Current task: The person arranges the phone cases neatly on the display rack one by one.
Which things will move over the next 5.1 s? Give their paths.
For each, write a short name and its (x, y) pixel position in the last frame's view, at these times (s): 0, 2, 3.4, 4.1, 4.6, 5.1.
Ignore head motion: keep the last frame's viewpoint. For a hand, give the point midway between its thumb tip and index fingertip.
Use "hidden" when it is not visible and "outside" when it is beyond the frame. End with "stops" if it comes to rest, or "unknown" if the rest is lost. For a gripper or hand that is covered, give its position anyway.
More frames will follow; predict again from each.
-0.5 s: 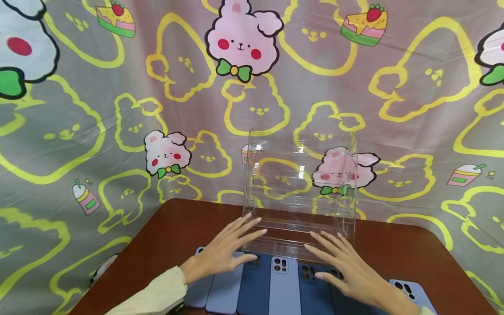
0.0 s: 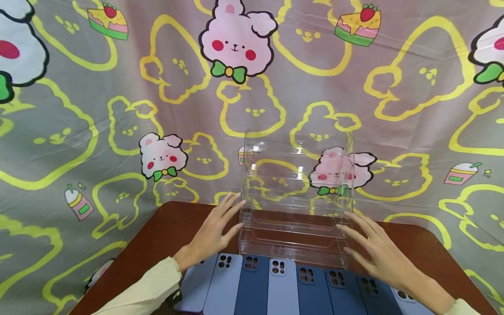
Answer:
light blue phone case: (411, 305) hidden (423, 268) (391, 208) (343, 171) (304, 152)
left hand: (243, 216) (241, 199) (242, 197) stops

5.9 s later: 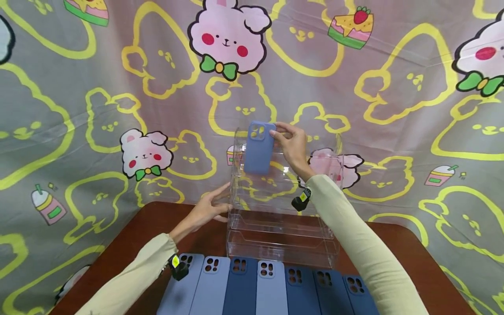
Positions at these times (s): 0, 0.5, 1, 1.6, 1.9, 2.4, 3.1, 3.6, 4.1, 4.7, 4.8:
right hand: (270, 127) (261, 129) (269, 137) (288, 149) (298, 156) (315, 187) (351, 233) (355, 268) (356, 282) (371, 290) (372, 289)

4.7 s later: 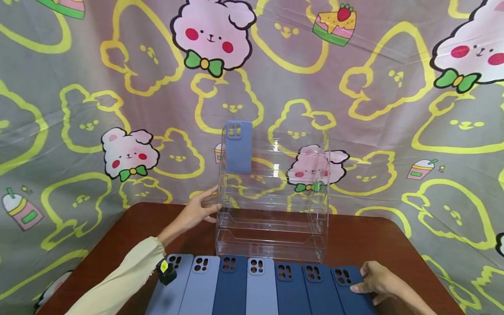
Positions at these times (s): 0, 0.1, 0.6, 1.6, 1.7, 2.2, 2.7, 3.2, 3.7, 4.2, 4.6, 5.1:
dark blue phone case: (353, 292) (353, 292) (354, 284) (361, 227) (359, 219) (338, 175) (326, 153) (316, 138) (315, 130) (306, 145) (305, 150) (307, 150)
right hand: (357, 282) (358, 281) (358, 264) (370, 203) (370, 195) (355, 158) (343, 138) (330, 122) (329, 114) (318, 129) (318, 134) (322, 139)

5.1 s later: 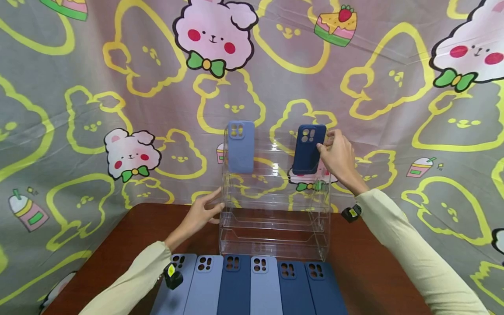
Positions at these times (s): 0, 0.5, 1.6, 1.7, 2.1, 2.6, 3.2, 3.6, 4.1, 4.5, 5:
right hand: (324, 139) (322, 137) (326, 142) (327, 147) (335, 181) (334, 247) (322, 265) (323, 266) (332, 271) (332, 265) (333, 254)

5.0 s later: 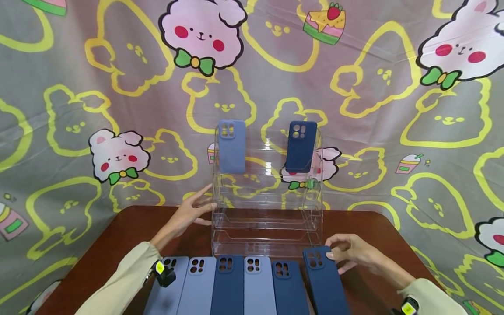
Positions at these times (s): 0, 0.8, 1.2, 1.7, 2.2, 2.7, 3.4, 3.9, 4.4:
dark blue phone case: (324, 281) (319, 263) (304, 221) (289, 186) (271, 166) (249, 169) (231, 175) stops
right hand: (325, 252) (319, 231) (313, 192) (303, 164) (284, 145) (260, 148) (241, 153) (238, 154) (244, 159)

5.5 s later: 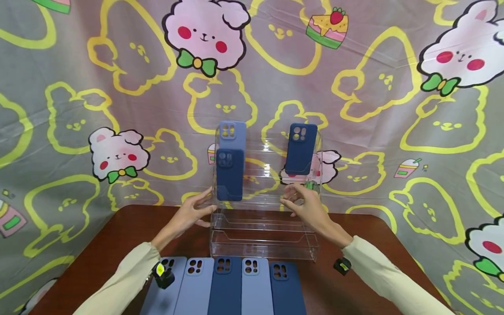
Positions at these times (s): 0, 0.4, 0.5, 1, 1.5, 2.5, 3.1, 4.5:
dark blue phone case: (287, 289) (287, 289) (287, 289) (287, 289) (287, 288) (289, 293) (293, 278) (302, 172)
right hand: (281, 197) (294, 215) (292, 224) (284, 261) (290, 277) (296, 279) (298, 249) (319, 151)

